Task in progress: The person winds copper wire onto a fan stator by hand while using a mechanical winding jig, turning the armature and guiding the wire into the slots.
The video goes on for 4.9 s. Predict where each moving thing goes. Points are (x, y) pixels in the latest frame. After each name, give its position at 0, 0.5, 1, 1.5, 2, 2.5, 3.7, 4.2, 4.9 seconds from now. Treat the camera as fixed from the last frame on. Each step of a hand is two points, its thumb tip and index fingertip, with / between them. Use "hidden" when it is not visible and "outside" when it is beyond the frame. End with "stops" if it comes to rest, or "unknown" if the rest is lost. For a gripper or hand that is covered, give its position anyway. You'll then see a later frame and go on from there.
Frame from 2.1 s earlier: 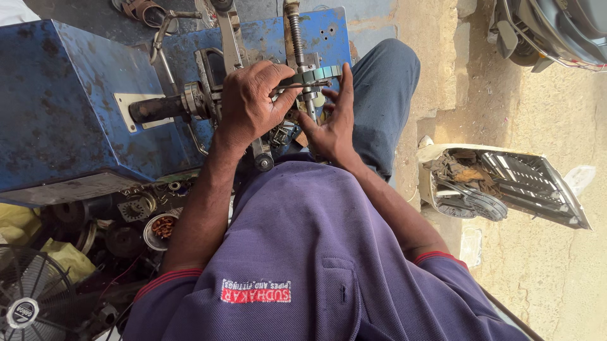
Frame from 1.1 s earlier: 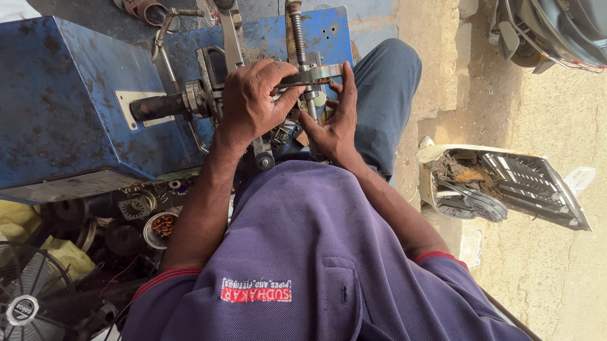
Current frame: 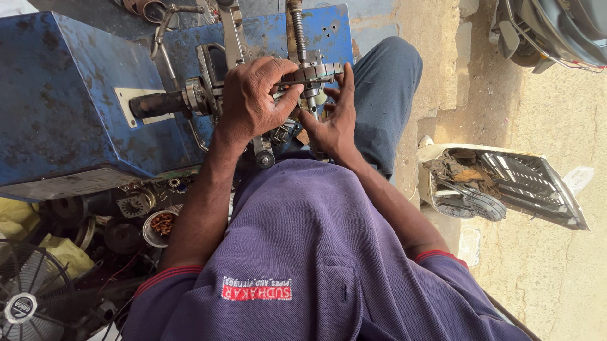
thin metal rod tool: (298, 81) (297, 80) (297, 84) (296, 82) (296, 83) (294, 93) (290, 126) (308, 127) (305, 126)
left hand: (301, 86)/(293, 69) (305, 87)/(295, 70) (305, 85)/(295, 67) (304, 85)/(295, 66) (306, 85)/(295, 69) (296, 73)/(291, 66) (298, 118)/(300, 101) (307, 118)/(302, 117) (312, 111)/(311, 94)
right hand: (298, 112)/(350, 67) (297, 112)/(336, 68) (297, 113)/(349, 65) stops

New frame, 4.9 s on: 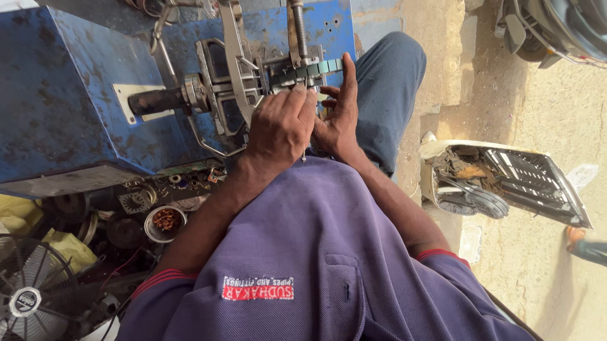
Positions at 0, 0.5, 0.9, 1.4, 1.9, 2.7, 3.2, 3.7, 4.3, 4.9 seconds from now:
green slotted fan stator: (310, 70) (310, 70) (310, 71) (307, 71) (300, 65) (298, 72) (308, 73) (305, 74) stops
thin metal rod tool: (305, 121) (325, 120) (317, 136) (311, 120) (307, 127) (311, 128) (304, 130) (307, 122) (318, 122) (306, 124)
left hand: (312, 106)/(311, 88) (316, 109)/(317, 94) (322, 122)/(323, 106) (316, 112)/(318, 91) (314, 105)/(317, 93) (313, 106)/(317, 80) (312, 123)/(309, 104) (314, 117)/(312, 100) (320, 114)/(316, 88) (316, 120)/(314, 98)
right hand: (300, 104)/(352, 57) (305, 102)/(351, 61) (310, 105)/(352, 59) (308, 100)/(347, 57) (310, 96)/(343, 53) (302, 104)/(345, 58) (301, 110)/(352, 58) (311, 102)/(348, 59) (312, 98)/(347, 63) (309, 103)/(349, 58)

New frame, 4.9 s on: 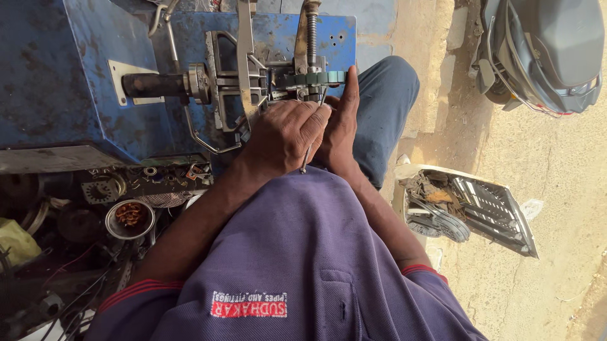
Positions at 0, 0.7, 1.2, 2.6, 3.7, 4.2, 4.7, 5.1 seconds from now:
left hand: (324, 127)/(327, 105) (319, 117)/(322, 98) (325, 134)/(326, 117) (336, 129)/(317, 128) (328, 117)/(323, 101) (337, 132)/(330, 119) (334, 121)/(324, 117) (324, 120)/(325, 110)

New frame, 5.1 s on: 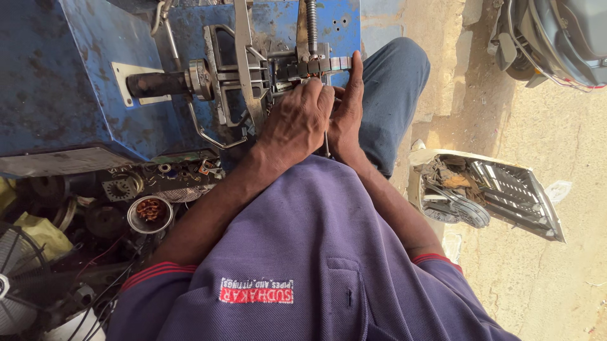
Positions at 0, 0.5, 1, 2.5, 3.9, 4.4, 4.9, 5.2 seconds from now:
thin metal rod tool: (324, 117) (316, 131) (315, 118) (318, 122) (311, 118) (316, 110) (318, 117) (318, 108)
left hand: (324, 107)/(325, 97) (322, 125)/(316, 124) (325, 106)/(318, 101) (340, 114)/(317, 115) (335, 107)/(310, 115) (326, 100)/(312, 100) (337, 116)/(319, 115) (333, 97)/(321, 95)

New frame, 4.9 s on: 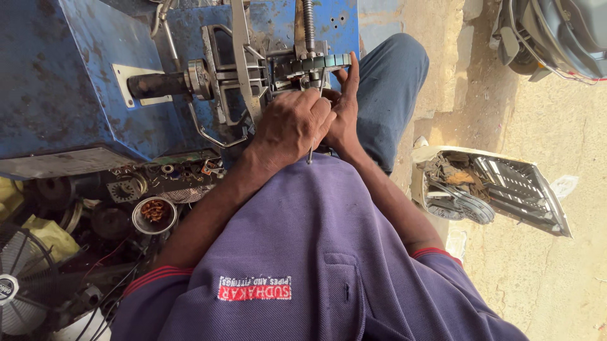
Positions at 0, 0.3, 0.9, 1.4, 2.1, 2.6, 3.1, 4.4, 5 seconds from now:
thin metal rod tool: (316, 117) (316, 108) (314, 125) (317, 108) (310, 116) (316, 113) (319, 123) (322, 117) (335, 131)
left hand: (334, 116)/(317, 115) (331, 97)/(318, 96) (323, 118)/(312, 121) (316, 100)/(312, 99) (325, 111)/(309, 116) (322, 102)/(312, 101) (325, 119)/(318, 120) (325, 112)/(324, 98) (330, 126)/(325, 115)
right hand: (308, 99)/(357, 56) (309, 97)/(360, 57) (314, 100)/(357, 55) (303, 98)/(358, 53) (306, 98)/(360, 51) (305, 94)/(362, 51) (319, 96)/(358, 53) (316, 102)/(357, 64) (313, 108)/(351, 67)

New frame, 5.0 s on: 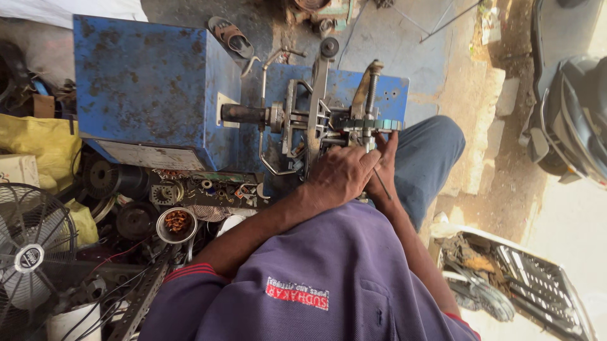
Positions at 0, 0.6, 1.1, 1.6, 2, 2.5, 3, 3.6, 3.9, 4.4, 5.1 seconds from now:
thin metal rod tool: (377, 173) (363, 166) (364, 146) (367, 137) (368, 139) (354, 153) (364, 157) (369, 153) (371, 154) (362, 160) (370, 161)
left hand: (374, 169)/(371, 159) (380, 172)/(379, 147) (374, 157)/(375, 132) (375, 159)/(377, 131) (376, 157)/(379, 127) (369, 157)/(373, 134) (371, 157)/(375, 149) (367, 156)/(378, 137) (373, 158)/(378, 140) (376, 161)/(373, 149) (368, 156)/(371, 145)
right hand: (357, 153)/(395, 127) (352, 156)/(387, 123) (353, 149)/(396, 119) (353, 150)/(377, 122) (352, 146)/(396, 117) (350, 148)/(405, 115) (352, 150)/(402, 114) (354, 147)/(402, 115) (355, 145)/(402, 117) (362, 145)/(403, 116) (366, 140)/(404, 118)

